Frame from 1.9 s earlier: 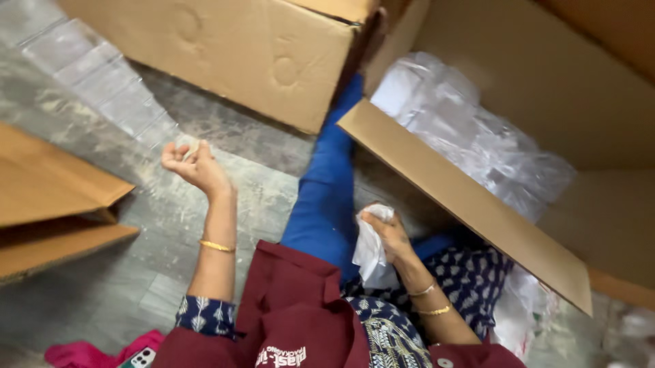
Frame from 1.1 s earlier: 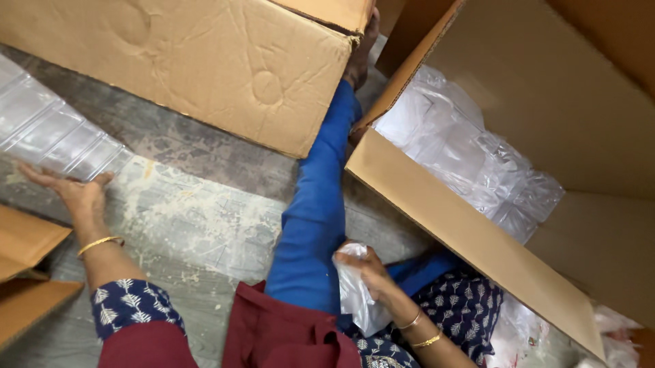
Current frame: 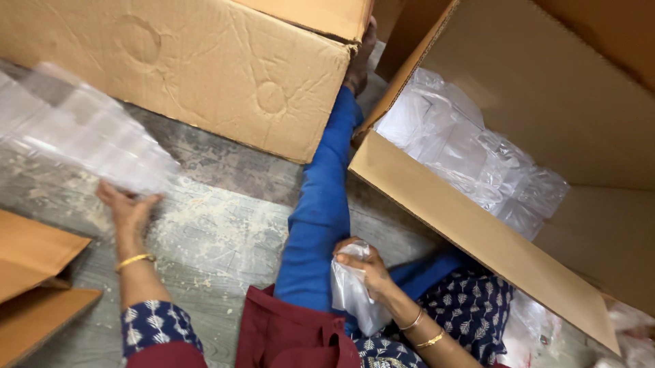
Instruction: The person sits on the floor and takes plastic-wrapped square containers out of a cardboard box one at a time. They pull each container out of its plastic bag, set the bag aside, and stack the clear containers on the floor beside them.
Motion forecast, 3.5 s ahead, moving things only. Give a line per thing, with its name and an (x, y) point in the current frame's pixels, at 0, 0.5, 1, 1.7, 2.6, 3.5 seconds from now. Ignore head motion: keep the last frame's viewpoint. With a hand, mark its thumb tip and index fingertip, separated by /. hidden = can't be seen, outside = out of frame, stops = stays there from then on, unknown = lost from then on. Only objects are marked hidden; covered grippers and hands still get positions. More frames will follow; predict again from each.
bunch of clear plastic bags: (354, 287) (362, 282) (377, 274) (360, 298) (358, 299) (406, 299)
short stack of clear containers: (111, 141) (214, 199) (273, 242) stops
left hand: (170, 189)/(94, 166) (244, 234)/(186, 206) (245, 249)/(196, 235) (346, 273)/(348, 267) (271, 297)/(263, 287) (262, 277)/(264, 280)
right hand: (340, 260)/(342, 255) (353, 248)/(355, 244) (378, 234)/(377, 229) (363, 233)/(354, 245) (353, 261)/(370, 263) (344, 263)/(347, 259)

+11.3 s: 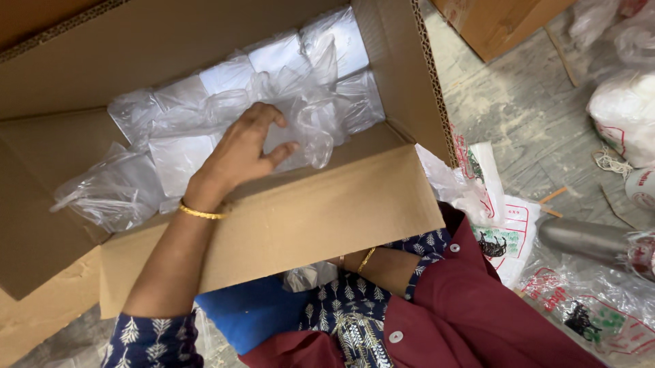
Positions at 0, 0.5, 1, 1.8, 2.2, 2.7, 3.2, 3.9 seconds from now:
bunch of clear plastic bags: hidden hidden (312, 270) hidden hidden (367, 365) (367, 364) (370, 337)
plastic-wrapped square container: (297, 128) (303, 118) (277, 115) (311, 341) outside outside outside (307, 339)
left hand: (296, 147)/(282, 117) (308, 164)/(308, 113) (267, 129)/(267, 97) outside outside outside outside outside/(281, 337)

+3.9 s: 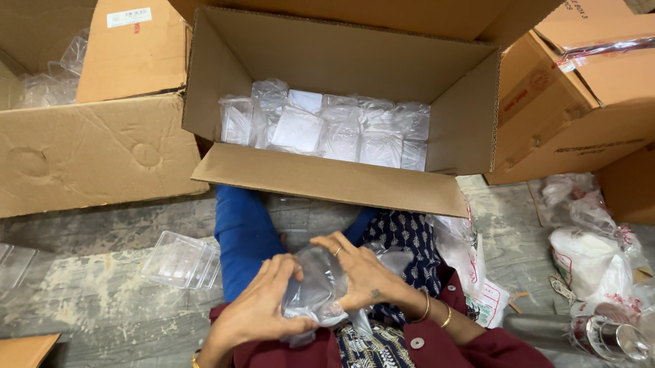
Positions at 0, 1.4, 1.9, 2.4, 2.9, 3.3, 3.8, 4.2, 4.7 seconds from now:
bunch of clear plastic bags: (368, 307) (366, 314) (323, 283) (306, 298) (305, 300) (306, 296) (307, 299) (309, 296) (310, 287)
plastic-wrapped square container: (317, 286) (334, 251) (406, 111) (429, 135) (428, 144) (429, 146) (419, 156) (417, 162) (419, 156)
left hand: (310, 324)/(297, 276) (329, 302)/(323, 226) (379, 161)/(370, 95) (406, 170)/(426, 124) (408, 180)/(438, 127) (413, 185)/(441, 131) (419, 186)/(437, 137) (398, 183)/(430, 142) (371, 148)/(366, 117)
right hand: (327, 312)/(315, 236) (348, 301)/(341, 211) (306, 259)/(304, 249) (289, 262)/(288, 253) (292, 264)/(291, 255) (299, 263)/(298, 255) (301, 266)/(300, 259) (302, 265)/(301, 257) (295, 259)/(294, 251)

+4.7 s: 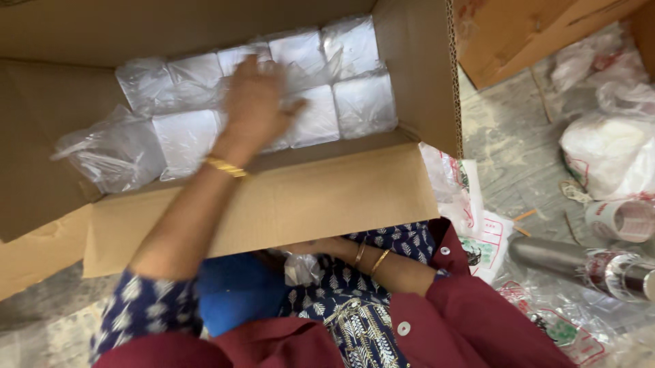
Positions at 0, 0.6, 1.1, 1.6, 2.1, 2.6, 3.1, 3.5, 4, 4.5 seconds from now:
bunch of clear plastic bags: (301, 268) (300, 270) (297, 280) (301, 272) (303, 270) (303, 273) (304, 261) (308, 254) (310, 244) (312, 211)
clear square container: hidden hidden hidden hidden hidden hidden hidden (271, 232) (284, 222) (279, 216)
plastic-wrapped square container: (187, 140) (271, 57) (357, 40) (346, 45) stops
plastic-wrapped square container: (113, 153) (113, 153) (113, 153) (140, 141) (181, 83) (299, 53) (287, 66) stops
left hand: (304, 106)/(282, 64) (269, 35)/(219, 22) (373, 62)/(359, 37) (181, 111)/(133, 72) (175, 95)/(139, 58) (300, 74)/(266, 29) (252, 204)/(251, 199) (258, 218)/(254, 201) (283, 226)/(264, 183) (279, 219)/(245, 186)
right hand: (275, 247)/(272, 236) (270, 247)/(270, 236) (269, 252)/(270, 244) (267, 252)/(269, 244) (270, 252)/(265, 239) (274, 253)/(276, 246) (282, 241)/(287, 235) (285, 233)/(288, 225) (293, 218)/(295, 212) (294, 178)/(288, 168)

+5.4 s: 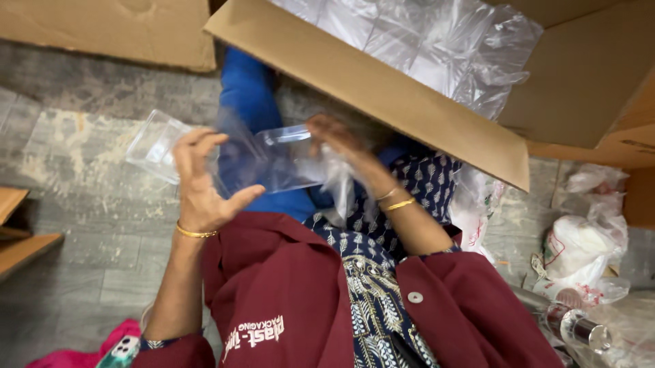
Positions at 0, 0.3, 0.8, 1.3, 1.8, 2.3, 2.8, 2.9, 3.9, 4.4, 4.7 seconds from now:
bunch of clear plastic bags: (338, 184) (330, 198) (328, 202) (335, 205) (334, 217) (333, 220) (339, 220) (339, 220) (323, 198) (317, 189) (299, 185)
clear square container: (261, 160) (264, 173) (268, 179) (270, 183) (269, 196) (273, 196) (279, 190) (281, 192) (182, 142) (145, 138) (145, 138)
left hand: (264, 189)/(221, 139) (277, 208)/(255, 164) (279, 218)/(263, 166) (284, 226)/(263, 167) (276, 245)/(266, 183) (281, 245)/(267, 178) (290, 240)/(277, 166) (289, 238)/(281, 163) (214, 168)/(157, 121) (200, 149)/(146, 107) (303, 193)/(285, 168)
right hand: (317, 125)/(309, 127) (300, 167)/(288, 128) (296, 209)/(280, 137) (297, 221)/(285, 137) (298, 234)/(287, 145) (301, 239)/(294, 144) (308, 232)/(298, 136) (311, 227)/(299, 136) (327, 161)/(308, 122) (315, 147)/(319, 149) (290, 148)/(302, 149)

